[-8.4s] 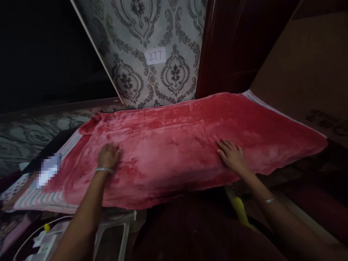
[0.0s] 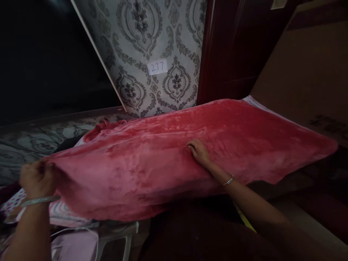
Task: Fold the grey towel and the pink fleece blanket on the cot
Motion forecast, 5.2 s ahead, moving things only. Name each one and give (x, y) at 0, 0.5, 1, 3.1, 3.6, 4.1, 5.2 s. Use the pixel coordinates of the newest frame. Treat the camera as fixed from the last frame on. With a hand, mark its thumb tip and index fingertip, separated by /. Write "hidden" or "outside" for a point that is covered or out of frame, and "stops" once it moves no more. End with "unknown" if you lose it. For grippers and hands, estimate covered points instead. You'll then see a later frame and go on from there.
pink fleece blanket: (179, 154) (176, 155) (186, 152) (175, 138) (176, 143) (162, 147) (148, 150)
right hand: (189, 146)/(185, 147) (199, 150)/(199, 144) (203, 148)/(200, 149) (181, 112)/(183, 114) unknown

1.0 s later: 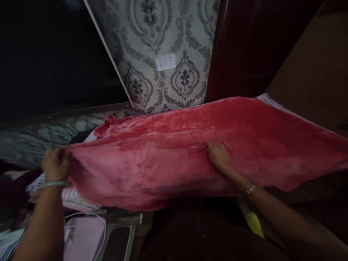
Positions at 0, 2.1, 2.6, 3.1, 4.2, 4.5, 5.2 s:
pink fleece blanket: (190, 151) (181, 135) (181, 141) (166, 144) (153, 147) (154, 146) (142, 147)
left hand: (71, 153)/(72, 151) (103, 129)/(105, 129) (101, 143)/(100, 145) (87, 187)/(85, 191) (73, 199)/(74, 201) (75, 202)/(72, 203) (61, 205)/(74, 204)
right hand: (208, 147)/(206, 148) (188, 110)/(190, 111) unknown

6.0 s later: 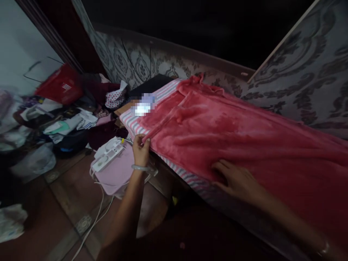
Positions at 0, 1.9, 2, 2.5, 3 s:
pink fleece blanket: (264, 154) (308, 186) (309, 184) (307, 183) (278, 165)
left hand: (151, 139)/(146, 138) (156, 117)/(155, 113) (155, 110)/(156, 105) (150, 138)/(146, 137) (147, 141)/(138, 142)
right hand: (213, 177)/(210, 168) (294, 217)/(283, 200) (297, 219)/(286, 200) (298, 231)/(282, 216) (256, 162)/(244, 159)

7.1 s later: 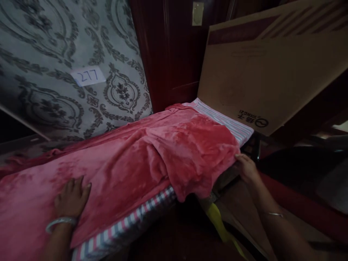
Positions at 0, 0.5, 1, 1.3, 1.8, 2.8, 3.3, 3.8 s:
pink fleece blanket: (128, 163) (130, 162) (135, 155) (131, 154) (134, 150) (114, 178) (115, 177) (128, 164)
right hand: (233, 154)/(236, 156) (239, 96)/(242, 98) (210, 105)/(209, 103) (183, 148)/(176, 137) (214, 162)/(212, 146) (189, 110)/(189, 110) (164, 126)/(170, 124) (221, 108)/(219, 108)

